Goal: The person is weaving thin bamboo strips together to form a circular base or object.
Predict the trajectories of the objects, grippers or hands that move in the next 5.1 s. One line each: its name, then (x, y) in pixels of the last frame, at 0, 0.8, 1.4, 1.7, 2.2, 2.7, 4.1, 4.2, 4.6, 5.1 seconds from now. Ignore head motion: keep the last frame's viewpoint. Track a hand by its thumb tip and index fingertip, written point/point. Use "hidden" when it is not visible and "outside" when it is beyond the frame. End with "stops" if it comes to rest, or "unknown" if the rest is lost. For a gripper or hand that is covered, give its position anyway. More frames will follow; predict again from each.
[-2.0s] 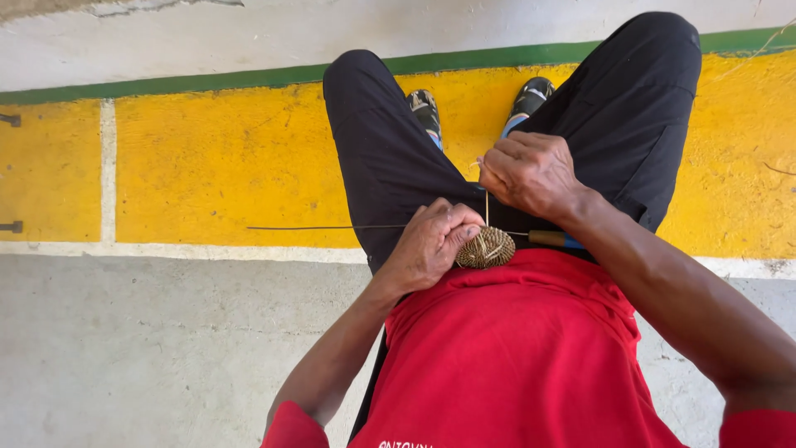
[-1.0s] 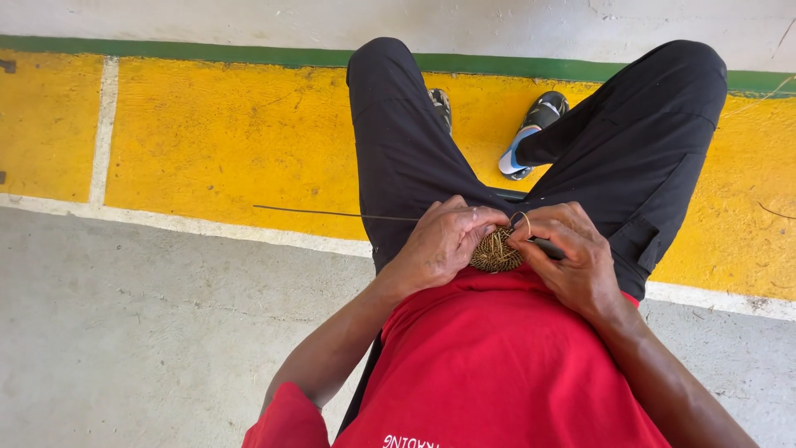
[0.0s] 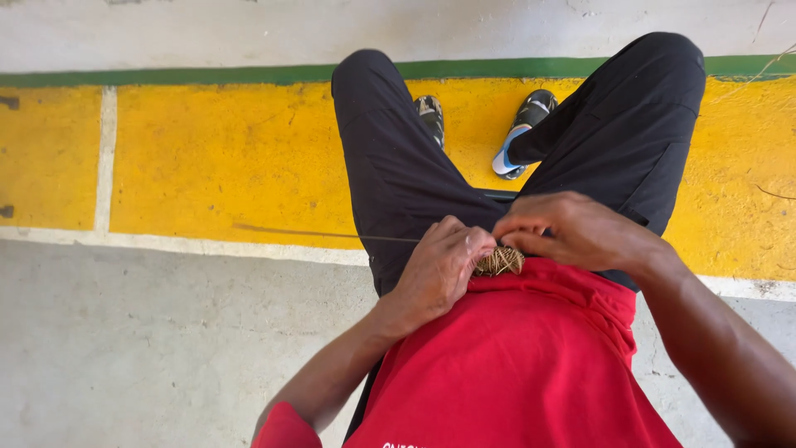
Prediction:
small round woven base: (499, 260) (497, 250) (498, 247) (493, 245) (493, 249) (492, 249) (507, 271) (505, 270) (508, 260) (508, 252)
left hand: (483, 253)/(488, 248) (490, 235)/(488, 229) (490, 223)/(489, 222) (482, 224)/(488, 220) (487, 231)/(498, 217) (485, 231)/(497, 217) (505, 269)/(499, 251) (504, 267)/(502, 252) (503, 253)/(502, 240) (500, 245)/(500, 237)
right hand: (514, 234)/(503, 225) (521, 183)/(512, 179) (493, 162)/(515, 174) (509, 180)/(512, 189) (512, 241)/(512, 228) (508, 241)/(510, 228) (516, 266)/(507, 257) (517, 264)/(517, 255) (527, 225)/(520, 227) (519, 212)/(506, 206)

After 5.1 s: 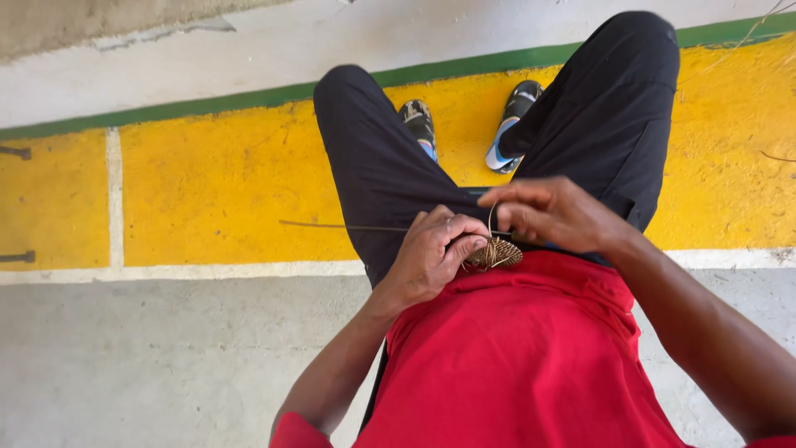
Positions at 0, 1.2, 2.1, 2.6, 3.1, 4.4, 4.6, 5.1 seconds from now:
small round woven base: (494, 253) (469, 259) (477, 260) (471, 258) (474, 264) (488, 260) (488, 261) (479, 261)
left hand: (486, 246)/(485, 238) (468, 277)/(445, 271) (460, 275)/(449, 262) (447, 271)/(421, 267) (466, 276)/(432, 266) (478, 271)/(473, 260) (477, 268)/(473, 263) (475, 272)/(455, 264)
right hand: (503, 212)/(491, 208) (493, 273)/(493, 259) (501, 274)/(499, 254) (500, 271)/(492, 258) (507, 275)/(495, 264) (505, 275)/(499, 261) stops

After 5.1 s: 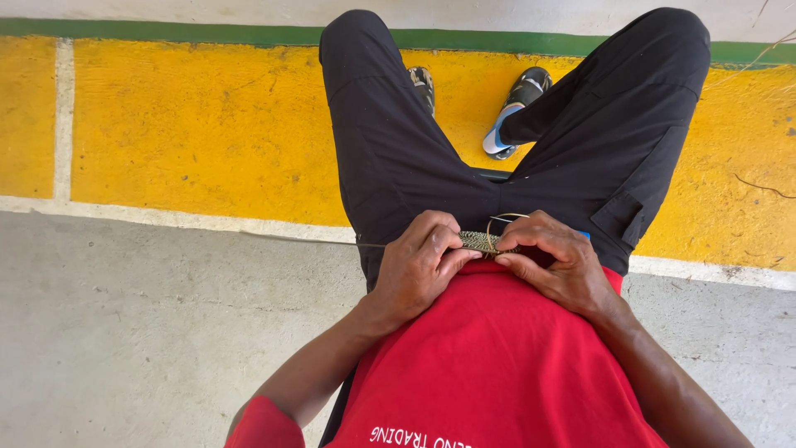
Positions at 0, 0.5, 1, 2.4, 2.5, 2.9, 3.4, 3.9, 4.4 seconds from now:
small round woven base: (481, 243) (494, 248) (501, 242) (496, 228) (495, 229) (495, 230) (501, 231) (500, 231) (498, 222)
left hand: (478, 254)/(458, 243) (481, 255)/(485, 242) (489, 243)/(495, 230) (504, 205)/(510, 199) (503, 206)/(510, 200) (495, 210)/(502, 195) (496, 213)/(492, 207) (497, 210)/(492, 206) (490, 203)/(493, 200)
right hand: (502, 263)/(503, 246) (507, 260)/(512, 243) (508, 218)/(512, 223) (512, 217)/(521, 206) (512, 217)/(520, 207) (519, 215)/(514, 204) (514, 199)/(505, 192) (500, 180)/(515, 185) (516, 177)/(519, 184)

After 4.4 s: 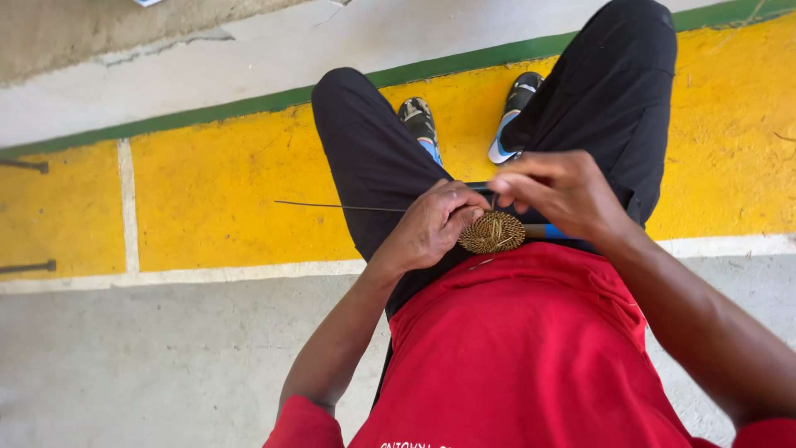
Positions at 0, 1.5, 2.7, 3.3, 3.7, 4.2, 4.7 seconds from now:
small round woven base: (493, 231) (488, 238) (501, 249) (504, 242) (500, 246) (477, 257) (481, 263)
left hand: (481, 215)/(485, 212) (487, 214)/(496, 209) (492, 236)/(488, 229) (502, 227)/(501, 223) (491, 235)/(489, 233) (474, 267)/(466, 256) (469, 262)/(477, 249)
right hand: (501, 187)/(506, 193) (504, 223)/(509, 215) (509, 236)/(501, 229) (503, 203)/(524, 206) (530, 190)/(540, 197) (492, 273)/(492, 258) (498, 268)/(494, 253)

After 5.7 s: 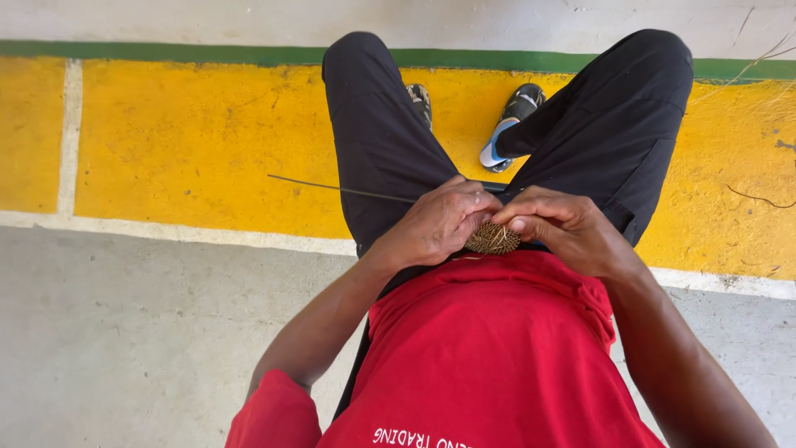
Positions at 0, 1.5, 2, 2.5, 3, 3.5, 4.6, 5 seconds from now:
small round woven base: (493, 236) (502, 241) (498, 236) (492, 240) (489, 232) (490, 234) (460, 169) (479, 182)
awl with blue and wood handle: (562, 227) (562, 227) (562, 227) (562, 227) (562, 227) (562, 227) (549, 224) (496, 220)
left hand: (487, 220)/(497, 214) (489, 228)/(513, 224) (499, 216)/(496, 211) (496, 222)/(490, 217) (466, 219)/(494, 206) (484, 225)/(496, 208) (448, 171)/(439, 163) (464, 182)/(455, 169)
right hand: (513, 220)/(500, 218) (513, 226)/(502, 216) (513, 210)/(508, 205) (505, 212)/(518, 221) (504, 220)/(500, 211) (505, 221)/(501, 212) (523, 238)/(530, 206) (492, 223)/(485, 185)

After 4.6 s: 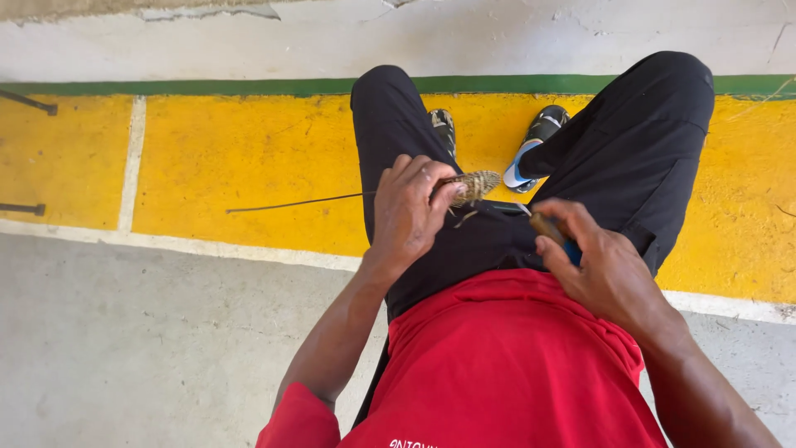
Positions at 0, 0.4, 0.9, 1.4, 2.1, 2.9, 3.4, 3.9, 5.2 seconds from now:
small round woven base: (471, 185) (490, 197) (502, 188) (514, 194) (507, 213) (496, 207) (498, 221) (502, 228) (503, 225)
awl with blue and wood handle: (550, 230) (512, 226) (513, 221) (522, 226) (513, 235) (513, 243) (508, 248) (511, 251) (517, 259)
left hand: (460, 187)/(452, 180) (476, 197)/(467, 185) (490, 199)/(483, 191) (504, 201)/(501, 190) (500, 211)/(502, 203) (492, 208)/(490, 202) (493, 223)/(488, 213) (496, 227)/(490, 225) (498, 226)/(492, 218)
right hand: (535, 250)/(541, 219) (503, 235)/(496, 199) (514, 229)/(512, 194) (517, 237)/(520, 206) (504, 243)/(515, 221) (669, 42)/(666, 48) outside outside outside

